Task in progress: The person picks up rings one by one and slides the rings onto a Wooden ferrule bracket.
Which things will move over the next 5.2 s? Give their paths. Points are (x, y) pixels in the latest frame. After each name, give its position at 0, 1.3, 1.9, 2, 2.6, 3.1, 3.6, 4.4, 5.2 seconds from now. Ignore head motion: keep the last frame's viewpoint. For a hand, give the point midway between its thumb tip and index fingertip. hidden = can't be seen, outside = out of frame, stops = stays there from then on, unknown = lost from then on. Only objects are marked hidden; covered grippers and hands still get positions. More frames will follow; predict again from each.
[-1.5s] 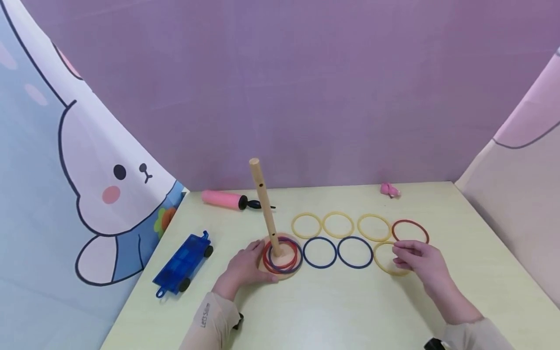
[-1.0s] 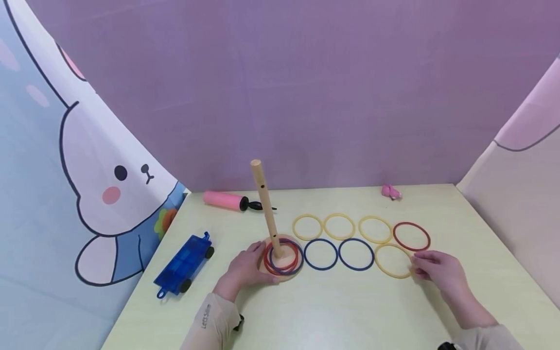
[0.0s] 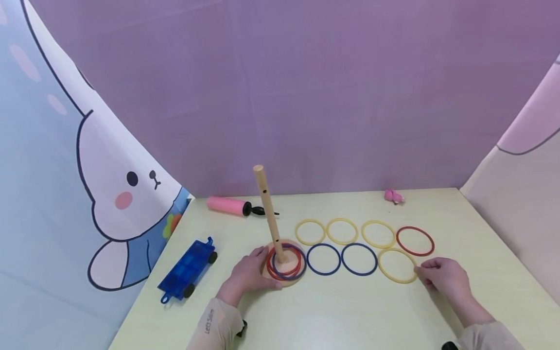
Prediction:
yellow plastic ring: (398, 266) (397, 272) (375, 258) (370, 258) (348, 253) (331, 248) (316, 243) (294, 228) (281, 209)
right hand: (418, 270) (413, 268) (390, 251) (386, 250) (364, 242) (346, 236) (331, 231) (310, 215) (299, 196)

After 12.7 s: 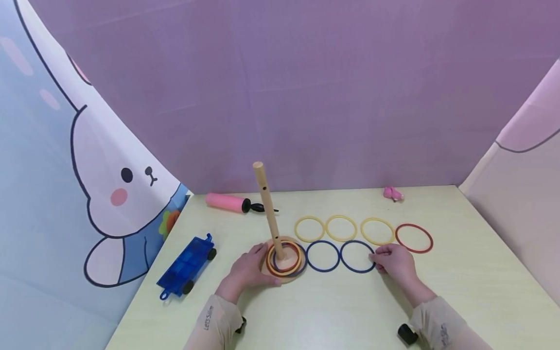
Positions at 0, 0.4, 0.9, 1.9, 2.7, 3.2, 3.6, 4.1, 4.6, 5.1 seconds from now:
blue plastic ring: (358, 257) (358, 260) (359, 261) (351, 256) (339, 252) (330, 248) (318, 249) (303, 245) (290, 228) (277, 205)
right hand: (372, 257) (373, 260) (373, 261) (366, 253) (354, 245) (345, 241) (334, 241) (319, 235) (307, 219) (298, 195)

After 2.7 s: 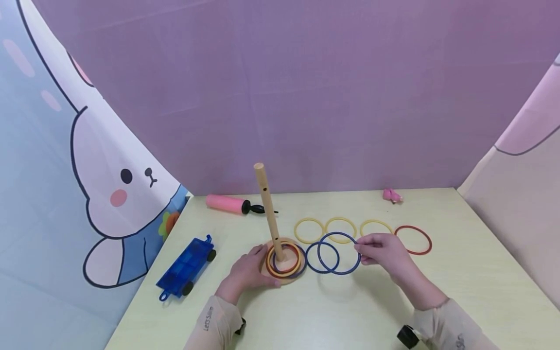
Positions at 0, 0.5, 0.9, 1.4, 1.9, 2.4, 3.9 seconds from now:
blue plastic ring: (339, 253) (329, 250) (318, 250) (303, 245) (290, 229) (278, 205) (279, 201)
right hand: (354, 247) (345, 243) (334, 242) (319, 236) (307, 220) (298, 196) (295, 195)

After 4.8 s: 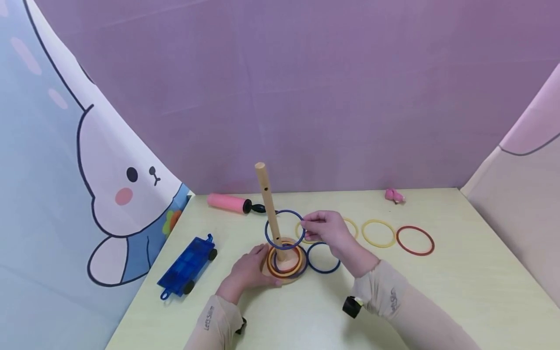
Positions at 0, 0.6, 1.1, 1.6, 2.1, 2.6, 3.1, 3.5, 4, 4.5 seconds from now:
blue plastic ring: (285, 229) (288, 244) (289, 256) stops
blue plastic ring: (324, 258) (324, 258) (324, 258) (324, 258) (324, 258) (324, 257) (326, 260) (329, 264) (331, 268) (328, 257)
right hand: (300, 224) (302, 240) (301, 251) (314, 250) (333, 250) (336, 252) (339, 255) (341, 257) (343, 261) (342, 250)

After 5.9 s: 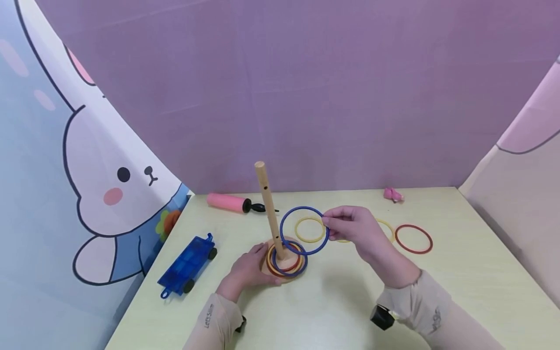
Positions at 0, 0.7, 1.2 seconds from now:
blue plastic ring: (304, 230) (287, 213) (276, 194)
right hand: (321, 221) (308, 201) (296, 185)

